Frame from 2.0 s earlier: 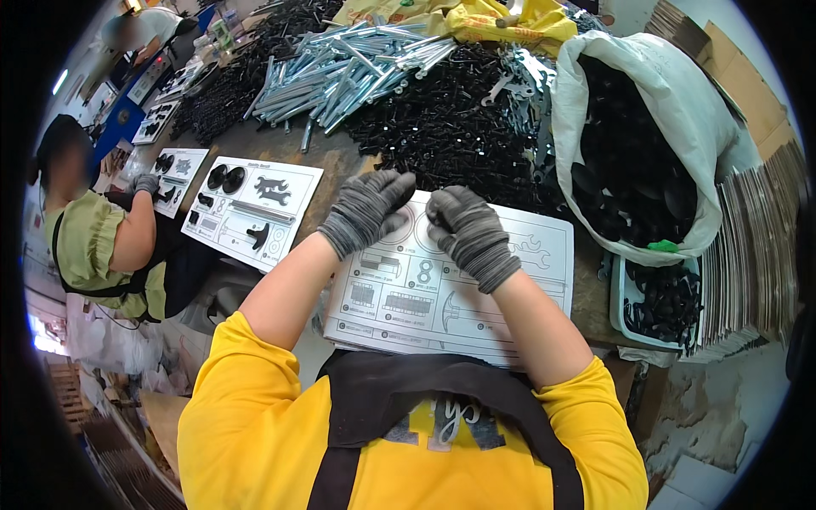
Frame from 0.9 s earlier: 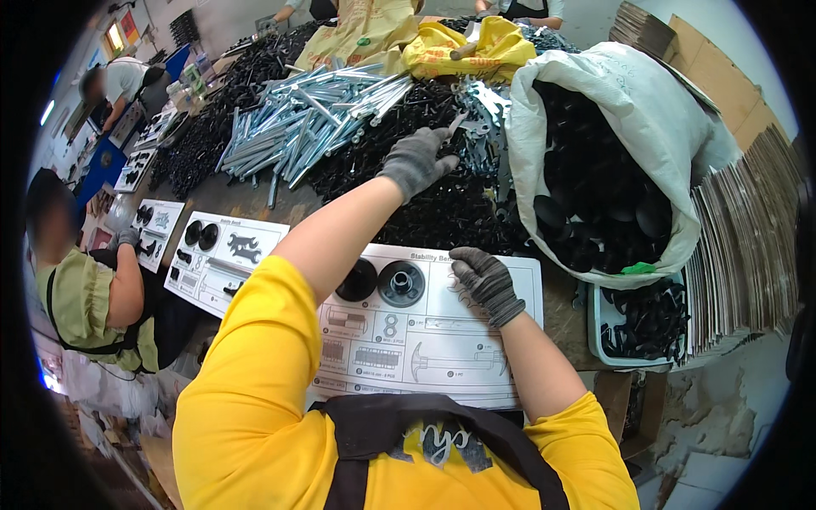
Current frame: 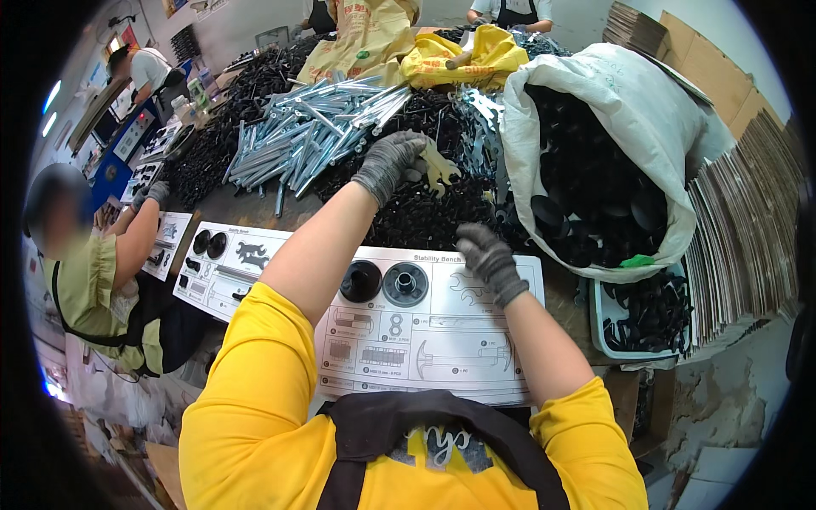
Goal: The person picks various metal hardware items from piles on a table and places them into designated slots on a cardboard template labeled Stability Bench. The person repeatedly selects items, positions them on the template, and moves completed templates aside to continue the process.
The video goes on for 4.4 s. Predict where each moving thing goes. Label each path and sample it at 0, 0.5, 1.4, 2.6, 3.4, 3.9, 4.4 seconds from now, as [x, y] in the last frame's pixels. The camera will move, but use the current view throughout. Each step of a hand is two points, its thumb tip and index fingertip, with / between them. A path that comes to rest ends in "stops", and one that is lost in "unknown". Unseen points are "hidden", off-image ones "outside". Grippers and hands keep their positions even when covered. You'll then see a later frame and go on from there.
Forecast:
flat steel wrench: [436, 163] [441, 166] [487, 277] [481, 283] stops
flat steel wrench: [439, 171] [455, 175] [498, 302] [493, 297] stops
flat steel wrench: hidden [447, 175] [409, 232] stops
silver metal rod: hidden hidden hidden hidden [382, 102] [418, 192] [495, 325]
left hand: [423, 141]/[425, 140] [428, 148]/[429, 144] [485, 287]/[487, 263] [459, 276]/[467, 255] [377, 119]/[373, 118] [366, 233]/[371, 221] [444, 329]/[446, 315]
right hand: [458, 243]/[459, 232] [462, 174]/[463, 171] [514, 312]/[519, 291] [511, 306]/[520, 286] [493, 314]/[494, 307] [588, 305]/[591, 292] [610, 322]/[601, 309]

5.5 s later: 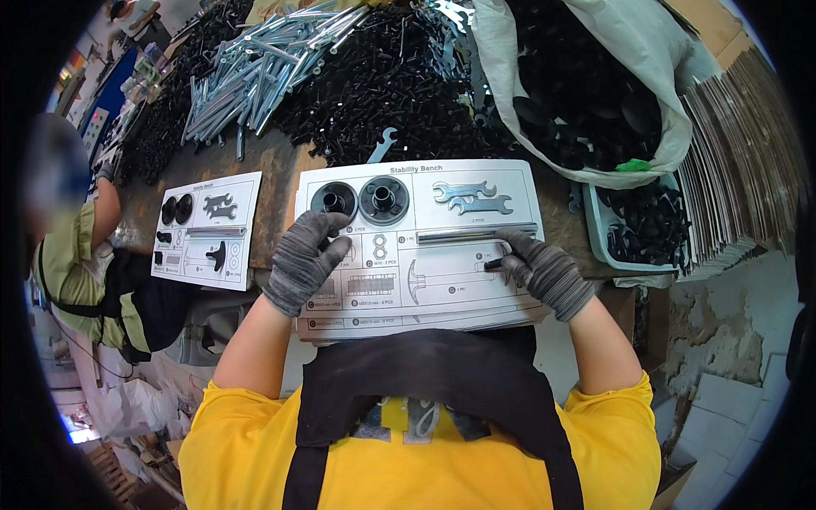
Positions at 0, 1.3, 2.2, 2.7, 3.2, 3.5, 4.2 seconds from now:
black T-shaped knob: [501, 265] [497, 270] [487, 269] [481, 269] stops
long black bolt: hidden [329, 57] [348, 214] [322, 245] [315, 246] [315, 246] [331, 242]
long black bolt: hidden hidden [354, 228] [359, 251] [355, 250] [352, 250] [335, 257]
left hand: [346, 243]/[344, 221] [342, 79]/[340, 64] [351, 220]/[360, 198] [315, 253]/[313, 242] [310, 257]/[300, 256] [309, 247]/[307, 248] [320, 249]/[320, 239]
right hand: [504, 259]/[504, 234] [518, 252]/[512, 242] [371, 224]/[366, 203] [374, 255]/[380, 246] [380, 269]/[373, 250] [363, 246]/[367, 242] [371, 260]/[369, 247]

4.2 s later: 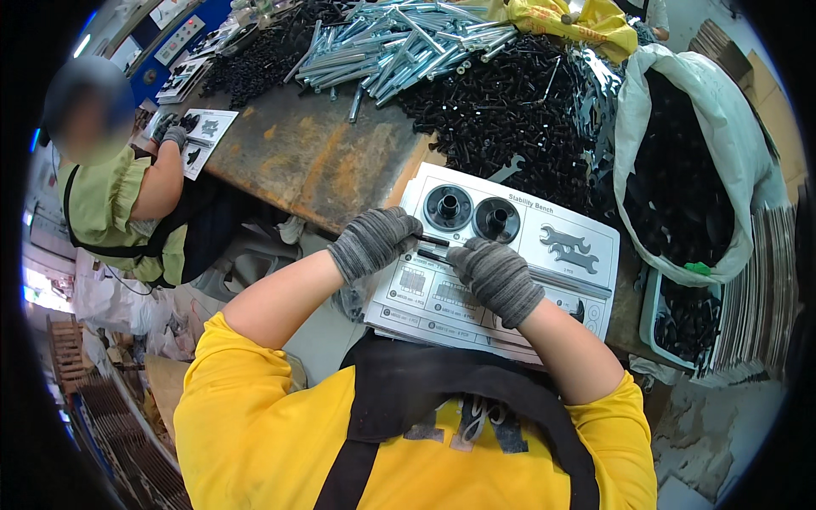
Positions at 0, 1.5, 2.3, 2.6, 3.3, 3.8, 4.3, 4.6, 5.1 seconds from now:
bunch of short black bolts: hidden [498, 120] [484, 132] [427, 253] [414, 286] [418, 288] [416, 284] [404, 281] [414, 282]
left hand: [412, 241]/[415, 231] [486, 136]/[500, 124] [475, 152]/[481, 140] [412, 257]/[425, 253] [419, 306]/[418, 272] [415, 300]/[423, 276] [399, 285]/[410, 273] [390, 280]/[401, 264] [405, 297]/[411, 279]
right hand: [460, 270]/[460, 257] [555, 152]/[549, 142] [536, 157]/[539, 147] [537, 153]/[541, 147] [436, 278]/[436, 267] [436, 300]/[442, 283] [430, 293]/[434, 281] [411, 295]/[418, 278] [420, 299]/[430, 285]

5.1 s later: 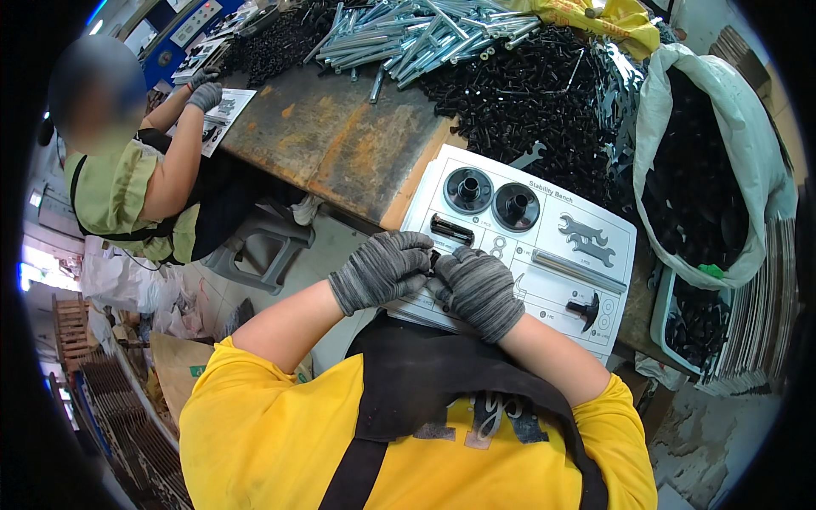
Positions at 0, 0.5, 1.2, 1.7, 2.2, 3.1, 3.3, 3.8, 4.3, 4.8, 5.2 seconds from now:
Stability Bench cardboard template: [514, 251] [514, 251] [514, 251] [523, 257] [517, 251] [379, 193] [359, 186] [320, 165] [306, 156] [310, 150] [310, 150]
bunch of short black bolts: [431, 264] [435, 265] [424, 267] [240, 155] stops
left hand: [420, 279]/[428, 261] [426, 266]/[423, 250] [429, 279]/[434, 254] [414, 276]/[415, 245] [392, 282]/[389, 240] [314, 217]/[331, 200] [303, 211]/[317, 196] [265, 192]/[272, 182] [275, 154]/[259, 148] [520, 172]/[517, 151] [516, 167]/[513, 154]
right hand: [436, 282]/[446, 268] [443, 278]/[452, 269] [447, 289]/[449, 272] [620, 295]/[627, 279] [613, 312]/[619, 279] [474, 272]/[467, 229] [455, 257]/[441, 216] [525, 255]/[519, 223] [590, 260]/[596, 238] [597, 119]/[607, 105] [599, 91]/[602, 90]

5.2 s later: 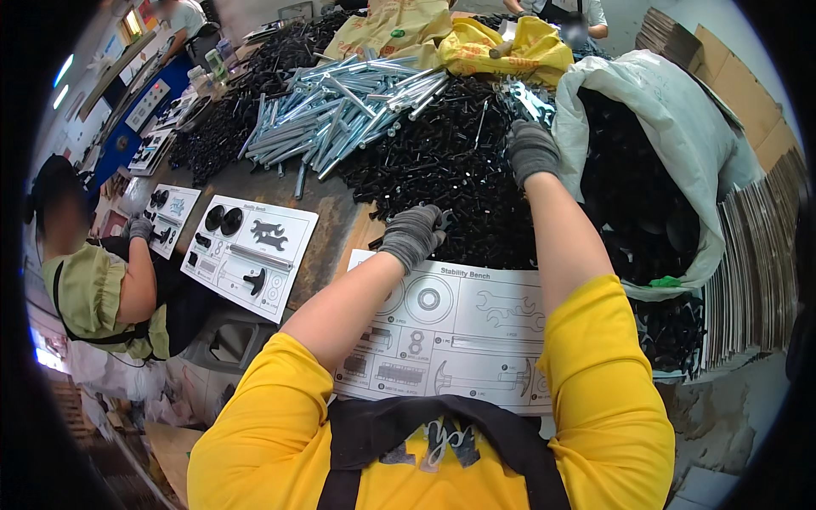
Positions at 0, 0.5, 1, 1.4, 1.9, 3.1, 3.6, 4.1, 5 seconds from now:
flat steel wrench: [439, 222] [468, 237] [490, 286] [506, 298] [506, 303] hidden [502, 305] stops
black plastic disc: hidden hidden hidden hidden hidden [400, 263] [385, 291] stops
left hand: [439, 237]/[435, 225] [464, 252]/[473, 237] [458, 292]/[472, 282] [476, 307]/[491, 292] [479, 306]/[489, 294] [395, 258]/[396, 243] [388, 297]/[393, 274] [395, 197]/[392, 177] [363, 218]/[358, 210]
right hand: [513, 135]/[517, 133] [519, 274]/[507, 265] [533, 330]/[542, 312] [533, 323]/[543, 306] [541, 317]/[550, 298] [439, 304]/[436, 262] [435, 301]/[431, 282] [437, 347]/[438, 340] [445, 150]/[444, 141]

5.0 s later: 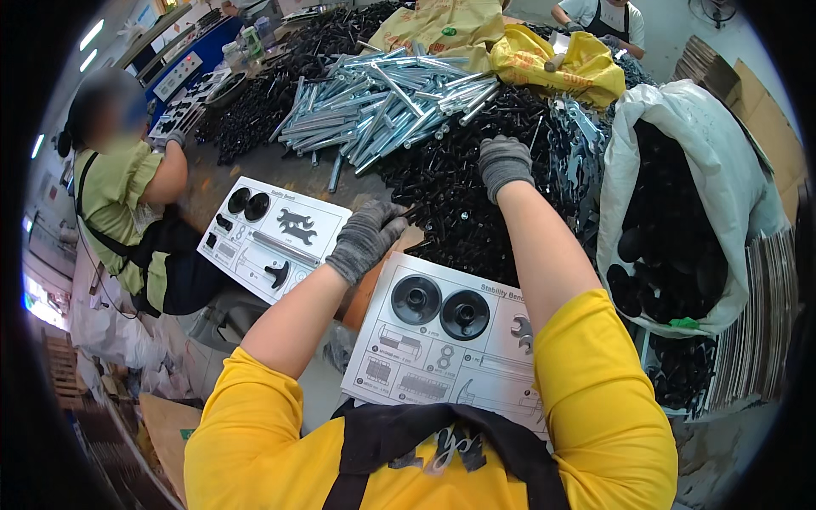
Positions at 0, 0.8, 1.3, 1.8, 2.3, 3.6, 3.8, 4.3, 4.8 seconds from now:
long black bolt: [404, 214] [375, 330] [375, 331] [382, 323] [402, 340] stops
long black bolt: [500, 140] [422, 352] [418, 349] [415, 346] [405, 348] [399, 346] stops
silver metal rod: [335, 173] [335, 173] [335, 173] [335, 173] [335, 173] [337, 170] [347, 188] [525, 356] [535, 369]
left hand: [402, 222]/[396, 213] [372, 333]/[363, 322] [376, 333]/[365, 327] [380, 329]/[376, 321] [387, 341]/[392, 326] [340, 187]/[341, 192] [347, 214]/[351, 219] [468, 359]/[461, 348] [480, 363]/[485, 349]
right hand: [491, 161]/[491, 151] [438, 369]/[437, 346] [427, 364]/[435, 351] [418, 356]/[426, 341] [421, 356]/[425, 339] [655, 358]/[659, 349] [665, 374]/[684, 357] [671, 345]/[686, 327] [695, 350]/[702, 339]

